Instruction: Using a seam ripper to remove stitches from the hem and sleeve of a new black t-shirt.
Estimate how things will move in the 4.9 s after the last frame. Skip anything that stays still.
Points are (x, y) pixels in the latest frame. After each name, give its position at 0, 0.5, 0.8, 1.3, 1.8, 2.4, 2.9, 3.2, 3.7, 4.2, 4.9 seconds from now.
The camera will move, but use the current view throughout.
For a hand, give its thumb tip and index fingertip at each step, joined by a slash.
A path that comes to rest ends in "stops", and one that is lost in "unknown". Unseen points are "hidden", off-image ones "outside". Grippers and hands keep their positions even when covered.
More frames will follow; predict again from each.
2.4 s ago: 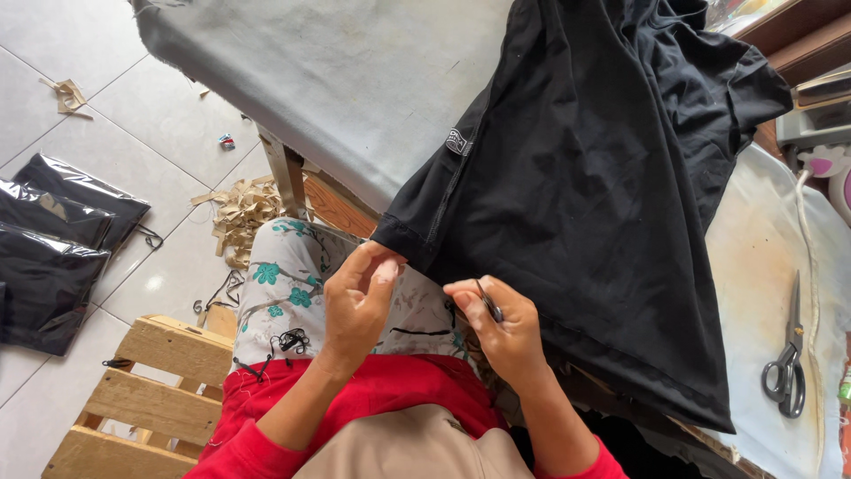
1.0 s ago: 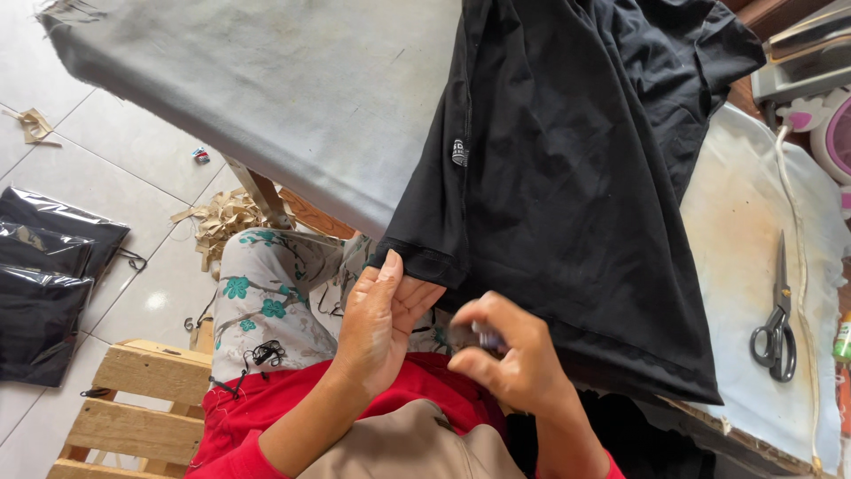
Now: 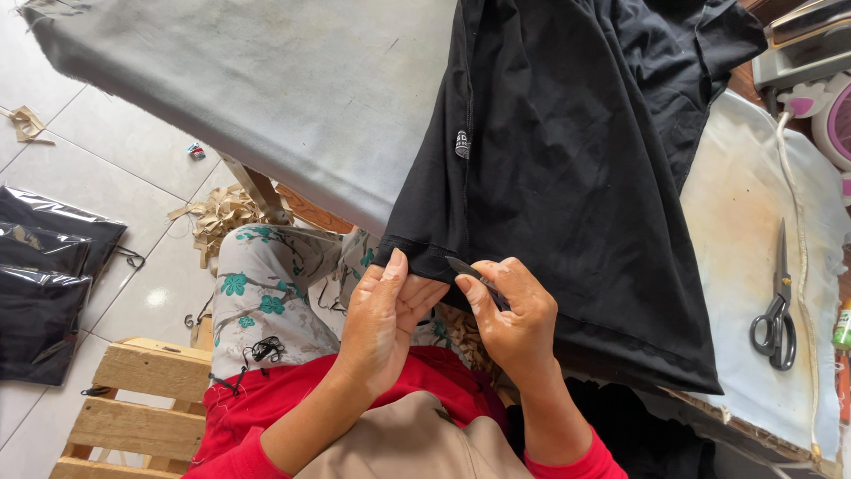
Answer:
black t-shirt: (578, 166) (576, 163) (569, 163) (559, 164) (568, 161) (577, 132) (568, 153) (564, 157) (561, 153) (564, 154) (582, 156)
small blue and white thread snips: (481, 282) (442, 366) (468, 305) (436, 364) (461, 269) (481, 155) (492, 169) (471, 255) (466, 277) (495, 253) (481, 288)
left hand: (398, 261)/(406, 285) (357, 258)/(394, 268) (344, 274)/(392, 255) (348, 274)/(392, 258) (404, 263)/(398, 243) (387, 217)/(406, 209) (401, 229)/(413, 249) (414, 238)/(419, 266) (391, 222)/(398, 219) (394, 236)/(405, 243) (400, 245)/(415, 252)
right hand: (467, 284)/(472, 280) (413, 366)/(415, 378) (431, 290)/(433, 282) (399, 361)/(406, 371) (451, 273)/(462, 254) (450, 172)/(451, 176) (445, 178)/(445, 167) (436, 257)/(439, 246) (430, 288)/(427, 293) (455, 247)/(450, 241) (447, 271)/(448, 265)

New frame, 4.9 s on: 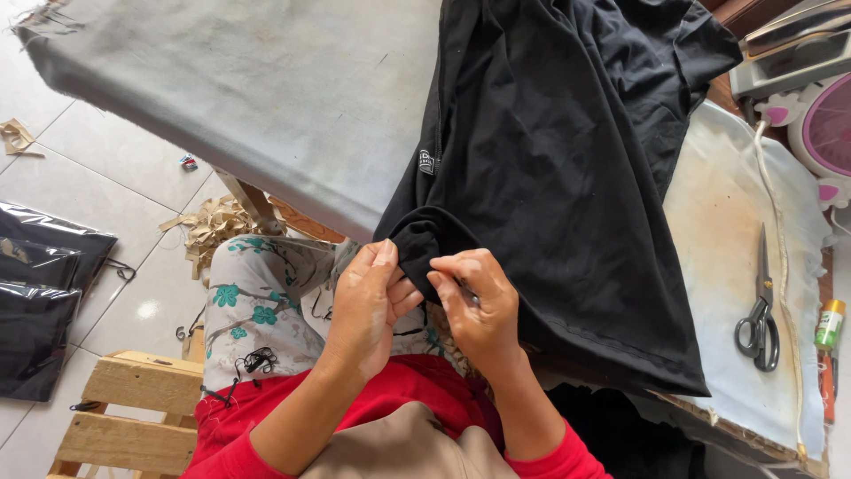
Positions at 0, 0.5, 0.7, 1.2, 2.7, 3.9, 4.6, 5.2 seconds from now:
small blue and white thread snips: (469, 295) (473, 300) (465, 292) (452, 343) (464, 299) (461, 302) (449, 281) (449, 298)
left hand: (390, 254)/(406, 261) (391, 257)/(405, 264) (397, 256)/(410, 264) (384, 242)/(388, 259) (387, 249)/(393, 264) (374, 250)/(390, 255) (389, 255)/(405, 262) (376, 253)/(389, 262)
right hand: (437, 279)/(437, 273) (427, 297)/(430, 300) (437, 275)/(434, 282) (424, 366)/(427, 355) (446, 307)/(455, 306) (416, 301)/(423, 310) (438, 269)/(438, 275) (412, 300)/(413, 289)

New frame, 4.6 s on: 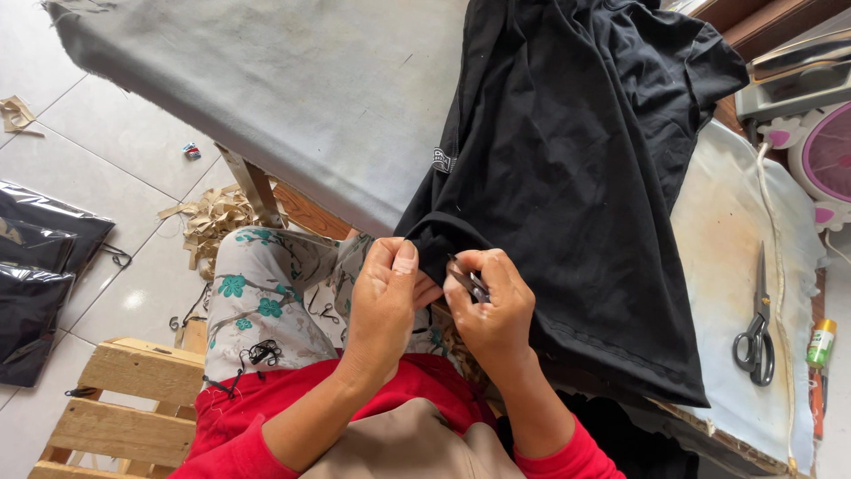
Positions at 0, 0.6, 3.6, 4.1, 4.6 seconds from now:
black t-shirt: (572, 170) (576, 170) (461, 142) (456, 126) (461, 135)
small blue and white thread snips: (471, 282) (473, 299) (684, 294) stops
large black-handled scissors: (758, 317) (758, 317) (749, 315) (597, 343) (539, 302)
left hand: (408, 254)/(421, 261) (392, 252)/(404, 260) (247, 205)/(253, 182) (413, 283)/(419, 267) (430, 297)/(439, 278)
right hand: (458, 270)/(458, 275) (432, 299)/(434, 288) (724, 361)/(743, 354) (590, 411)/(580, 384) (543, 392)/(557, 361)

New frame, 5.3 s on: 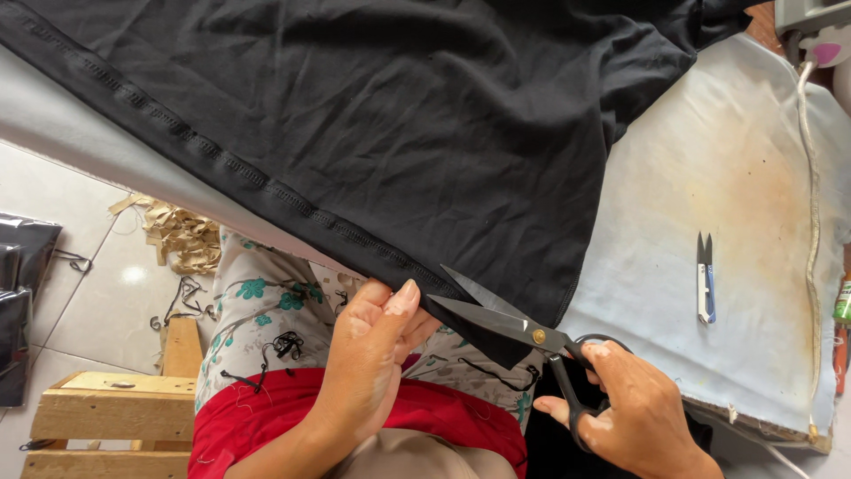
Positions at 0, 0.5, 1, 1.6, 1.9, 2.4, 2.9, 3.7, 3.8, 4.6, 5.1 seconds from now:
black t-shirt: (432, 106) (424, 107) (429, 107) (431, 105) (430, 103) (432, 98) (429, 97) (427, 90) (426, 89) (438, 81) (438, 73)
large black-handled scissors: (539, 337) (538, 335) (541, 341) (533, 336) (538, 337) (529, 327) (526, 323) (532, 320) (530, 318) (520, 311) (501, 294)
left hand: (413, 293)/(397, 324) (413, 299)/(399, 325) (415, 303)/(396, 331) (417, 301)/(392, 333) (417, 303)/(425, 310) (421, 309)/(429, 276) (423, 312)/(430, 298) (416, 308)/(422, 309) (407, 298)/(420, 259) (397, 292)/(411, 257) (395, 294)/(400, 291)
right hand: (533, 405)/(575, 356) (543, 403)/(585, 387) (544, 413)/(589, 400) (531, 406)/(577, 390) (546, 394)/(595, 403) (529, 398)/(572, 379) (530, 397)/(575, 374) (546, 378)/(598, 393) (543, 379)/(594, 391) (533, 372)/(593, 388) (514, 360)/(570, 368)

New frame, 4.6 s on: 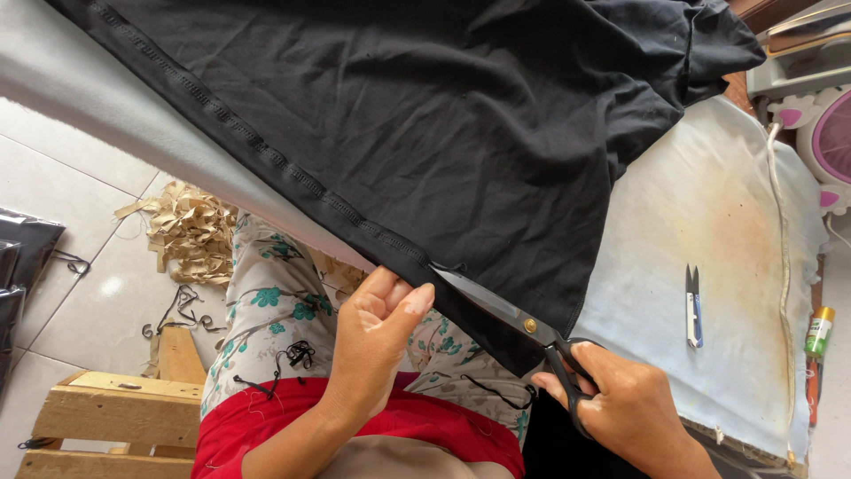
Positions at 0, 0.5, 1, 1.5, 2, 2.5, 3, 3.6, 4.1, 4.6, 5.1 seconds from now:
black t-shirt: (465, 117) (464, 110) (458, 104) (459, 101) (460, 101) (457, 99) (444, 92) (439, 93) (444, 82) (440, 70) (439, 62)
large black-handled scissors: (529, 326) (512, 310) (506, 301) (503, 296) (500, 290) (496, 282) (482, 268) (472, 260) (466, 249) (460, 238) (452, 229)
left hand: (430, 298)/(440, 268) (427, 300)/(432, 297) (405, 283)/(398, 285) (407, 285)/(409, 260) (394, 272)/(400, 237) (378, 257)/(386, 215) (373, 253)/(379, 221) (360, 240)/(363, 222) (364, 242)/(368, 193) (365, 240)/(346, 171) (375, 246)/(357, 175)
right hand: (540, 383)/(596, 399) (523, 372)/(576, 380) (506, 373)/(550, 354) (510, 368)/(554, 355) (504, 366)/(550, 353) (509, 345)/(548, 345) (494, 332)/(536, 333) (480, 331)/(523, 325) (474, 319)/(519, 317) (472, 307)/(514, 305) (460, 309)/(508, 298)

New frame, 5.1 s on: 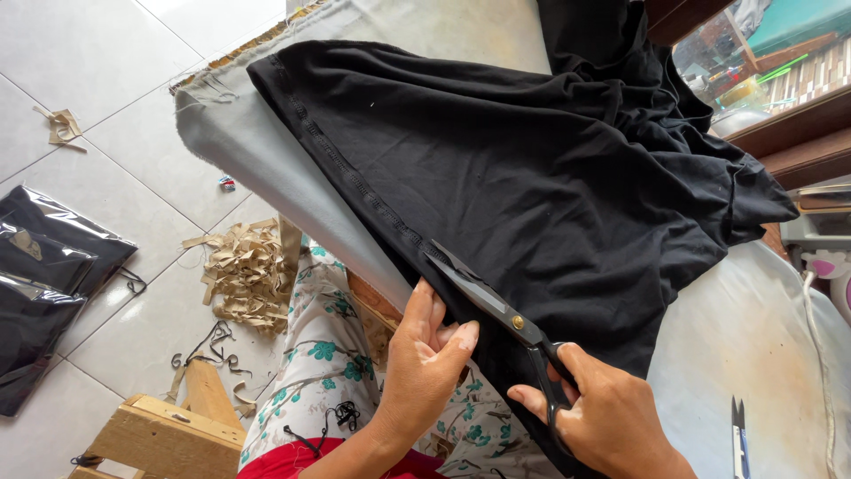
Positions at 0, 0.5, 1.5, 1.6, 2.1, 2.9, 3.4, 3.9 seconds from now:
black t-shirt: (552, 200) (554, 200) (556, 259) (561, 266) (558, 274) (564, 267) stops
large black-handled scissors: (517, 322) (531, 322) (706, 432) (682, 442) (567, 444) (559, 427) (555, 419) (546, 415)
left hand: (472, 333)/(464, 270) (443, 291)/(452, 260) (477, 387)/(493, 393) (470, 383)/(485, 384) (467, 379)/(480, 396) (428, 342)/(446, 354) (433, 345)/(450, 348) (432, 345)/(456, 347)
right hand: (518, 400)/(564, 398) (531, 392)/(547, 390) outside outside outside outside/(596, 461) (554, 478)/(596, 474) (540, 477)/(587, 469)

